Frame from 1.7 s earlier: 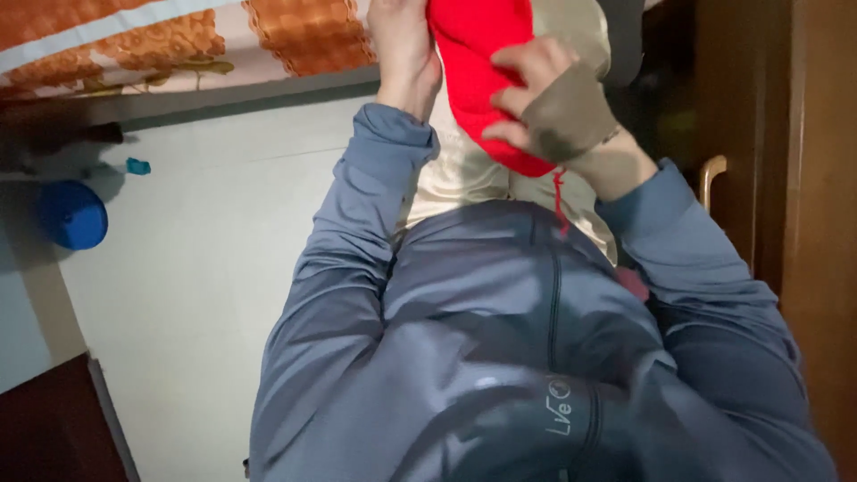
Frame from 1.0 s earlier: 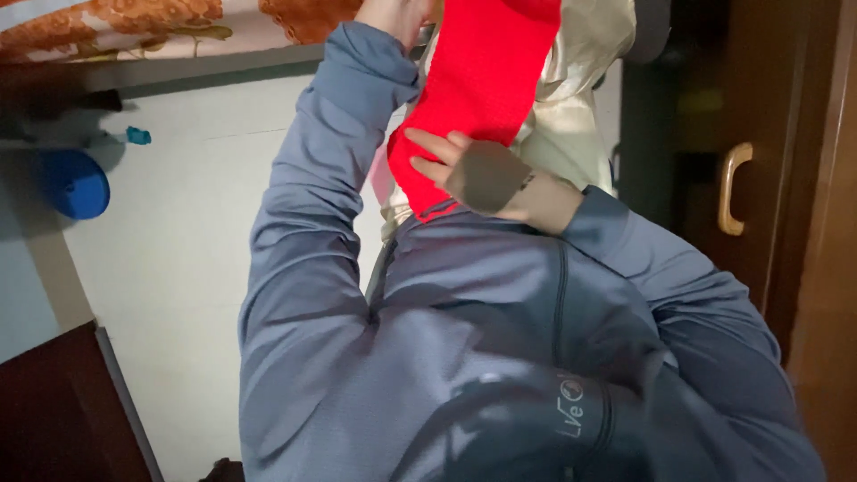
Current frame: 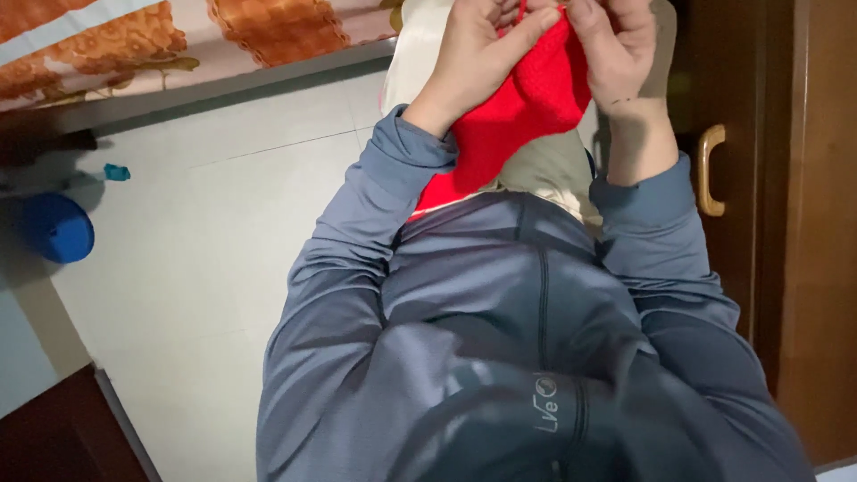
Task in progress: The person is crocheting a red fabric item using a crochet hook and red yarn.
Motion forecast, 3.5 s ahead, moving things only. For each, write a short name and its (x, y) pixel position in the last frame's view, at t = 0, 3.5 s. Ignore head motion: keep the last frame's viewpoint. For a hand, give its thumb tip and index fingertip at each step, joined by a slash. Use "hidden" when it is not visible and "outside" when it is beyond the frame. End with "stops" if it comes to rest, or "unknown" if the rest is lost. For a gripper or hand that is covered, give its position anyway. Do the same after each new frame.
red crocheted fabric: (516, 107) (491, 87)
left hand: (550, 16)/outside (459, 84)/(399, 20)

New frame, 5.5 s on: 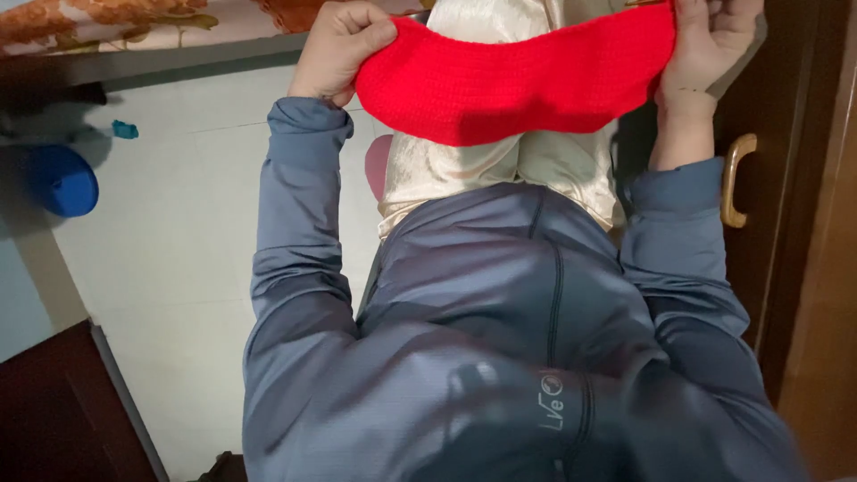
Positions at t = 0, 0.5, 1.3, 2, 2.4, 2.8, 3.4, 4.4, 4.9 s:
left hand: (395, 26)/(396, 37) (406, 26)/(411, 30) (400, 17)/(404, 36) (384, 3)/(406, 40) (396, 30)/(402, 39) (395, 40)/(412, 48) (384, 49)/(384, 64) (346, 18)/(392, 53) (352, 19)/(394, 54)

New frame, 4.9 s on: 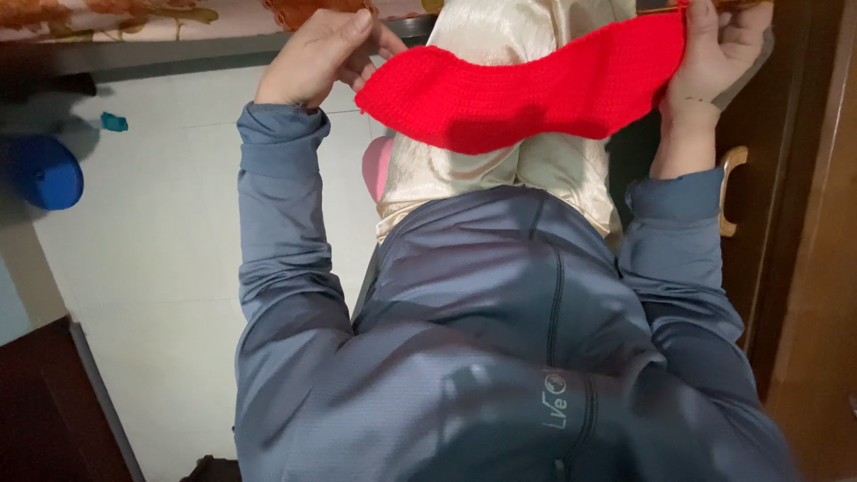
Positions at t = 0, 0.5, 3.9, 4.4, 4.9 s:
red crocheted fabric: (522, 98) (523, 98) (550, 97) (548, 99) (525, 103)
gold crochet hook: (683, 7) (684, 6) hidden hidden (667, 37)
left hand: (366, 19)/(403, 55) (367, 21)/(404, 53) (512, 150)/(542, 90) (490, 129)/(512, 104) (406, 5)/outside

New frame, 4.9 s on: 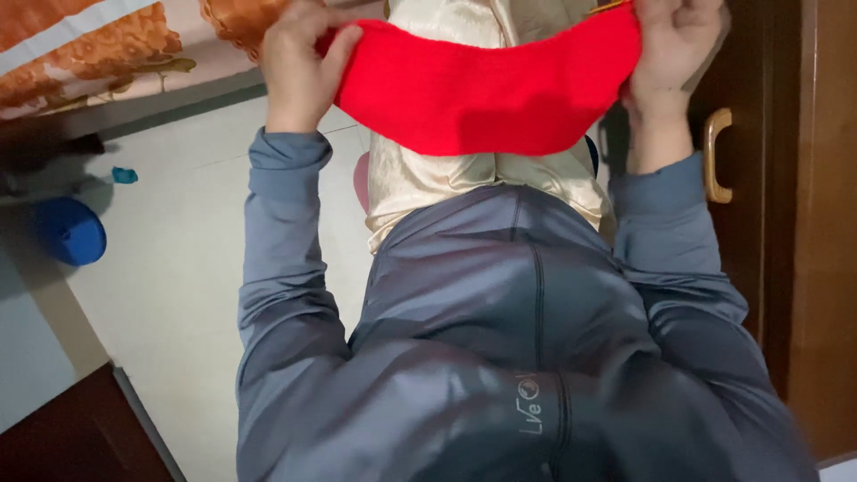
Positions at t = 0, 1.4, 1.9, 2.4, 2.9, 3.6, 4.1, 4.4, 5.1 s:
red crocheted fabric: (485, 96) (478, 151) (497, 140) (505, 138) (514, 145) (492, 152) stops
gold crochet hook: (619, 4) (614, 68) (662, 21) (661, 15) (665, 15) (650, 32) (653, 35) (656, 34) (633, 58)
red yarn strand: hidden hidden (499, 46) (526, 35) outside (549, 10) outside stops
right hand: outside (562, 82)/(577, 76) (618, 35)/(633, 26) (618, 26)/(634, 21) (612, 32)/(628, 22) (604, 45)/(606, 40) (606, 44)/(612, 35) (612, 43)/(615, 42) (582, 61)/(586, 56)

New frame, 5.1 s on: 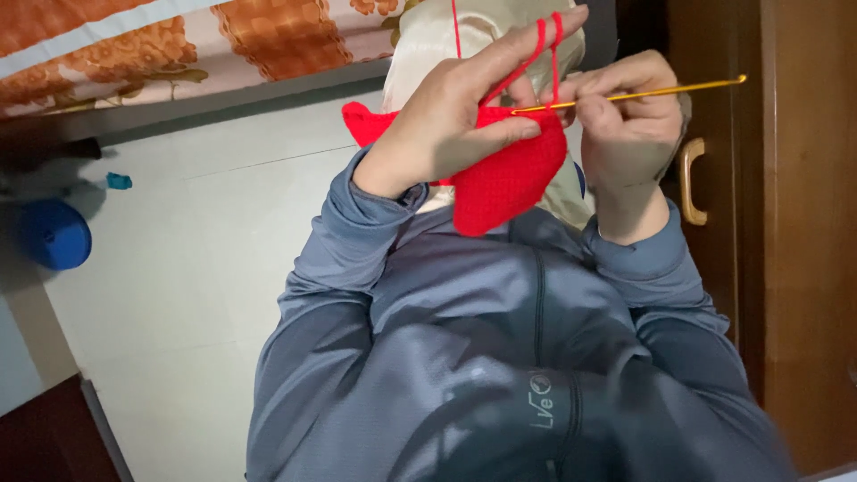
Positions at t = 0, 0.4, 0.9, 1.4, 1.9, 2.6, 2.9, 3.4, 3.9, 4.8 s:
red crocheted fabric: (498, 170) (499, 168) (499, 169) (507, 168) (526, 172) (502, 172) (501, 171) (505, 171) (501, 172) (519, 173)
gold crochet hook: (629, 95) (632, 93) (631, 86) (617, 129) (618, 142) (641, 130) (643, 126) (643, 121) (651, 126) (634, 104)
red yarn strand: (550, 36) (544, 27) (537, 25) (530, 18) (517, 21) (533, 31) (531, 26) (530, 25) (526, 29) (517, 28)
left hand: (535, 126)/(569, 22) (533, 129)/(558, 12) (534, 133)/(556, 5) (540, 127)/(552, 4) (552, 127)/(538, 1) (536, 138)/(557, 16) (530, 138)/(550, 15) (537, 138)/(550, 12) (531, 138)/(550, 13) (543, 134)/(542, 2)
right hand: (586, 95)/(588, 92) (592, 88)/(596, 87) (599, 85)/(592, 86) (569, 112)/(570, 114) (587, 105)/(589, 99) (595, 118)/(595, 100) (599, 115)/(597, 98) (599, 118)/(600, 94) (603, 119)/(594, 100) (611, 104)/(607, 82)

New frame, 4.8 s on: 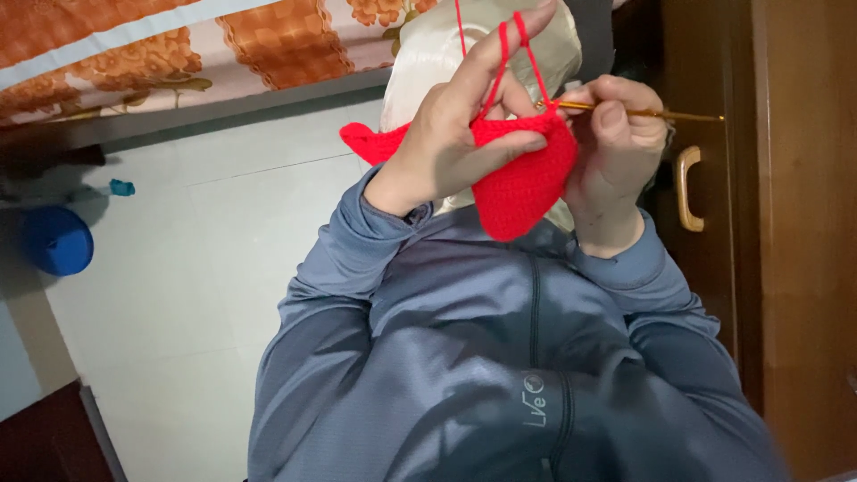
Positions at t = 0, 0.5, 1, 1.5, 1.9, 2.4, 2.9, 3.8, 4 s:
red crocheted fabric: (517, 178) (511, 182) (501, 184) (492, 185) (487, 181) (490, 171) (490, 172) stops
gold crochet hook: (629, 111) (655, 124) (662, 141) (676, 115) (657, 91) (643, 86) (656, 88) (645, 105) (652, 103)
red yarn strand: (514, 37) (514, 44) (515, 47) (522, 55) (527, 54) (530, 43) (531, 43) (532, 55) (534, 56)
left hand: (540, 140)/(538, 13) (534, 146)/(537, 22) (535, 142)/(538, 27) (531, 141)/(547, 40) (525, 137)/(553, 39) (523, 119)/(550, 30) (522, 120)/(553, 31) (525, 136)/(555, 48) (526, 138)/(551, 47)
right hand: (606, 111)/(603, 89) (609, 120)/(604, 101) (615, 136)/(599, 109) (617, 116)/(599, 108) (611, 98)/(597, 93) (599, 96)/(584, 90) (607, 95)/(594, 88) (590, 106)/(583, 87) (593, 107)/(583, 87)

